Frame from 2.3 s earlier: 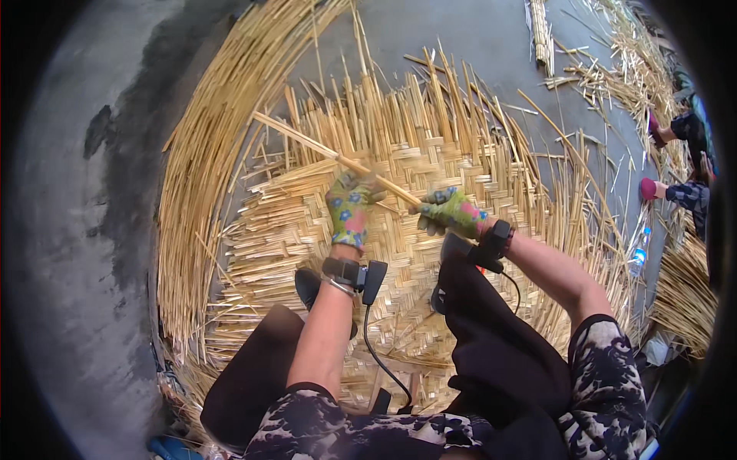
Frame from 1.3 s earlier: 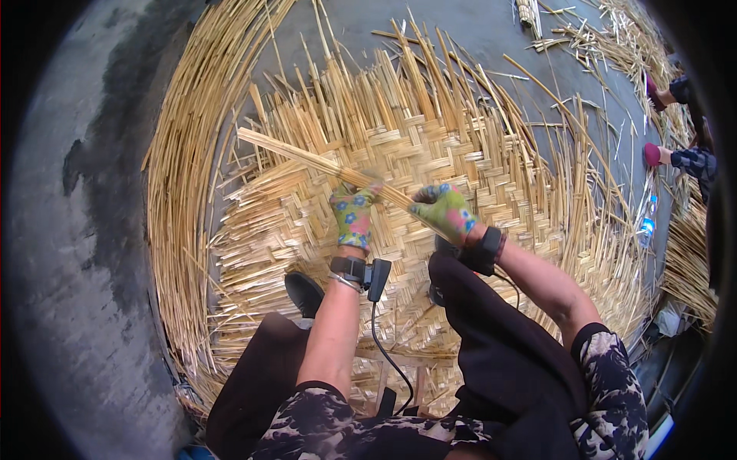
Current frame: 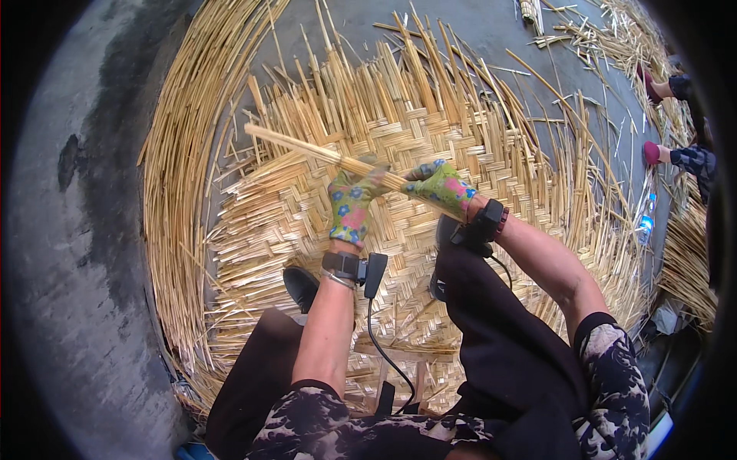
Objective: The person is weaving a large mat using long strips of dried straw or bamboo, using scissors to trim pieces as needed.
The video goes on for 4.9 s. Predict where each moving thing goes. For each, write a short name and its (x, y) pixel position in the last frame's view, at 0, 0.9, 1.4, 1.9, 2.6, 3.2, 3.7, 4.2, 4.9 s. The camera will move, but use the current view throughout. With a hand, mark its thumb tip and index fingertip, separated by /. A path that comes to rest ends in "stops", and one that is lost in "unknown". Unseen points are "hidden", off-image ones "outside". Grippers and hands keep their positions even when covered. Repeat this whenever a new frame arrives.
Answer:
flat straw strip: (346, 162) (377, 200) (383, 177) (386, 177) (403, 141) (446, 133) (440, 107) (361, 34) (374, 33)
flat straw strip: (346, 162) (387, 200) (389, 179) (387, 179) (405, 176) (432, 202) (355, 225) stops
left hand: (379, 169)/(371, 159) (339, 178)/(331, 171) (399, 191)/(394, 180) (407, 192)/(402, 187) (377, 158)/(373, 151) (386, 170)/(384, 170) (349, 230)/(341, 229) (336, 116)/(331, 102) (345, 115)/(342, 107)
right hand: (408, 184)/(408, 185) (421, 223)/(420, 215) (416, 202)/(413, 199) (415, 197)/(419, 193) (437, 191)/(434, 190) (452, 142)/(449, 134) (457, 119)/(447, 113) (415, 94)/(411, 94) (393, 82)/(390, 81)

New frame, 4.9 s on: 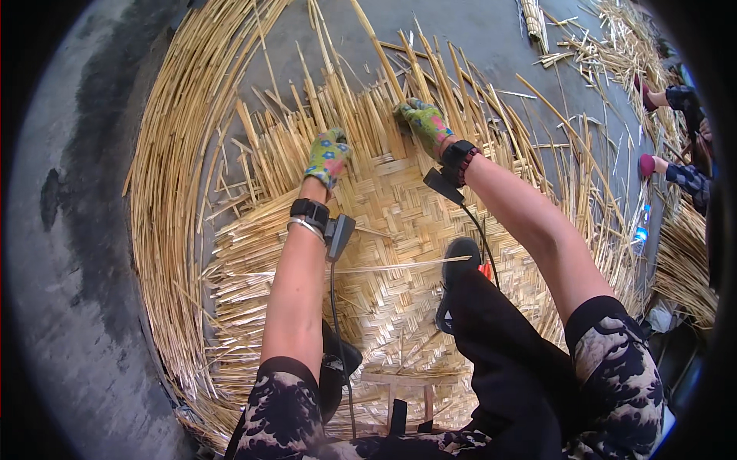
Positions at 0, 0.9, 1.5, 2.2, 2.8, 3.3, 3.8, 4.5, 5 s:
flat straw strip: (379, 53) (374, 57) (299, 159) (330, 173) (338, 170) (335, 170) (331, 171) (325, 171) (288, 187)
left hand: (346, 145)/(342, 135) (327, 126)/(335, 129) (322, 142)/(321, 135) (345, 172)/(347, 177) (425, 149)/(420, 138) (420, 135)/(410, 139) (416, 134)/(408, 138) (418, 166)/(410, 141) (337, 198)/(329, 198)
right hand: (399, 110)/(394, 107) (392, 119)/(392, 105) (401, 125)/(402, 122) (446, 142)/(449, 138) (446, 142)/(443, 138) (444, 119)/(462, 95) (437, 115)/(434, 112) (429, 116)/(441, 89) (348, 165)/(344, 164)

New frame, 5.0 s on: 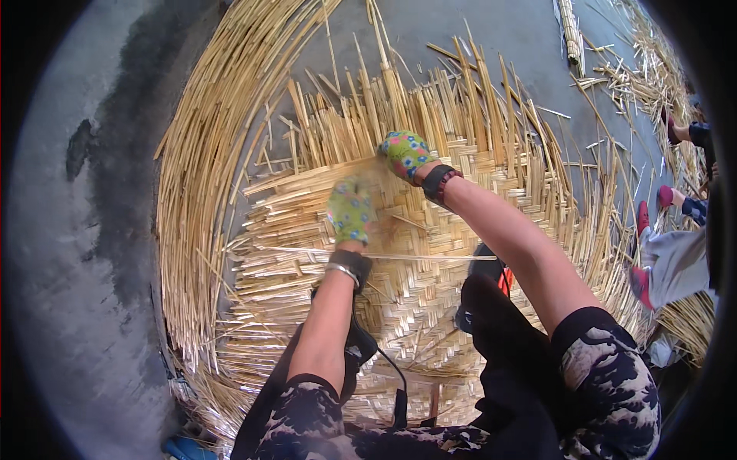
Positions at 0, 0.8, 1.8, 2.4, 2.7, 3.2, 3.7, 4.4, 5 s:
flat straw strip: (328, 170) (365, 82) (339, 171) hidden hidden hidden hidden hidden hidden
flat straw strip: (380, 256) (380, 256) (380, 256) (371, 255) (439, 235) (491, 166) (508, 78) (448, 60) (451, 54)
left hand: (376, 187)/(368, 186) (375, 147)/(358, 148) (402, 176)/(381, 159) (418, 259)/(420, 241) (417, 244)/(421, 237) (409, 154)/(405, 149) (397, 141)/(384, 130) (393, 134)/(383, 124) (408, 129)/(403, 128)
right hand: (391, 157)/(387, 155) (388, 146)/(389, 140) (449, 153)/(448, 135) (442, 228)/(434, 211) (448, 242)/(441, 231) (480, 172)/(473, 168) (500, 112)/(496, 108) (450, 122)/(443, 120) (450, 119)/(442, 118)

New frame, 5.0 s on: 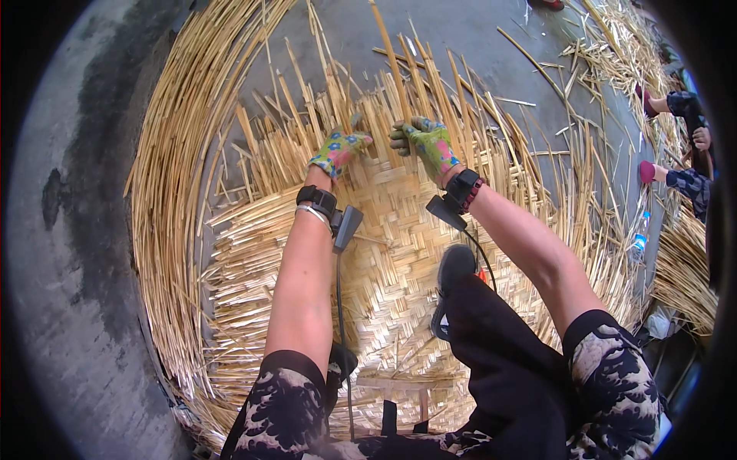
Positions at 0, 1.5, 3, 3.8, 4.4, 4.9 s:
flat straw strip: (390, 58) (351, 52) (351, 68) (377, 55) (366, 62) (287, 168)
left hand: (365, 139)/(361, 137) (347, 128)/(333, 133) (356, 126)/(335, 117) (368, 137)/(347, 133) (364, 128)/(364, 124) (338, 144)/(335, 138)
right hand: (405, 125)/(397, 124) (364, 110)/(367, 109) (375, 124)/(372, 119) (386, 116)/(384, 124) (387, 116)/(384, 118) (395, 134)/(395, 131)

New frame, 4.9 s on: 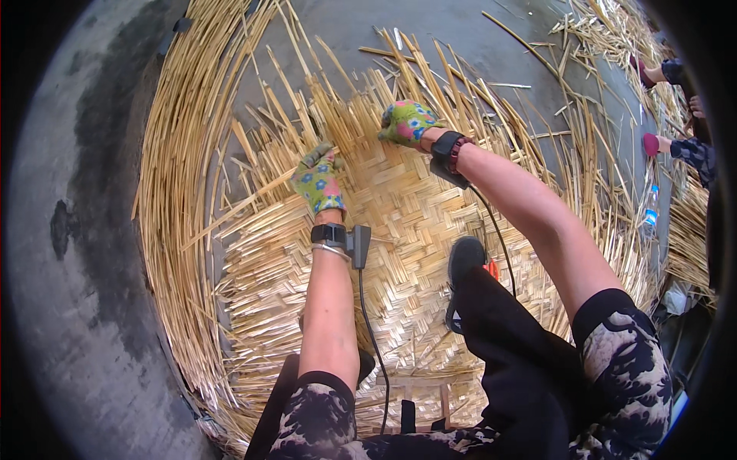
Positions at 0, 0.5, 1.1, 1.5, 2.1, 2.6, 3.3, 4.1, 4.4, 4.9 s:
flat straw strip: (282, 179) (309, 192) (323, 180) (323, 178) (315, 183) (301, 190) (280, 94) (297, 95) (267, 157) (283, 206)
left hand: (330, 149)/(326, 144) (346, 169)/(340, 163) (400, 139)/(392, 139) (397, 136)/(389, 138) (399, 149)/(399, 138) (413, 196)/(403, 175) (320, 148)/(311, 139) (338, 159)/(321, 158) (327, 164)/(316, 153) (341, 191)/(326, 167)
right hand: (386, 133)/(387, 129) (420, 146)/(415, 139) (427, 110)/(443, 96) (424, 116)/(414, 107) (414, 125)/(410, 116) (378, 156)/(363, 134) (339, 164)/(343, 160) (335, 158)/(342, 156) (349, 169)/(349, 161) (380, 193)/(364, 168)

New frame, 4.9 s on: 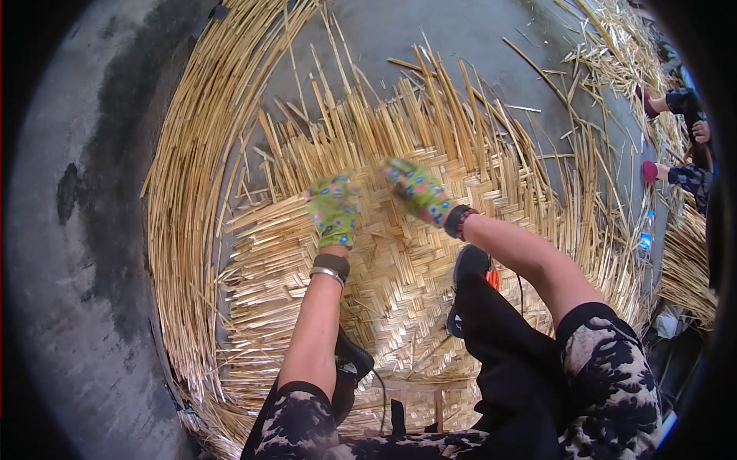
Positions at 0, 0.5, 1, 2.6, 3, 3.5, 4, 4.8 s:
orange-handled scissors: (493, 277) (493, 277) (493, 277) (513, 289) (494, 231) (386, 183) (360, 168) (365, 145)
left hand: (359, 189)/(347, 165) (377, 204)/(362, 167) (446, 327)/(453, 309) (375, 273)/(372, 263) (302, 145)/(303, 138) (306, 116)/(304, 111) (304, 113)/(297, 107) (323, 78)/(316, 84)
right hand: (396, 195)/(384, 170) (409, 186)/(405, 151) (425, 215)/(420, 183) (481, 280)/(491, 261) (481, 249)/(481, 200) (384, 196)/(390, 175) (360, 172)/(365, 168) (367, 153)/(371, 150)

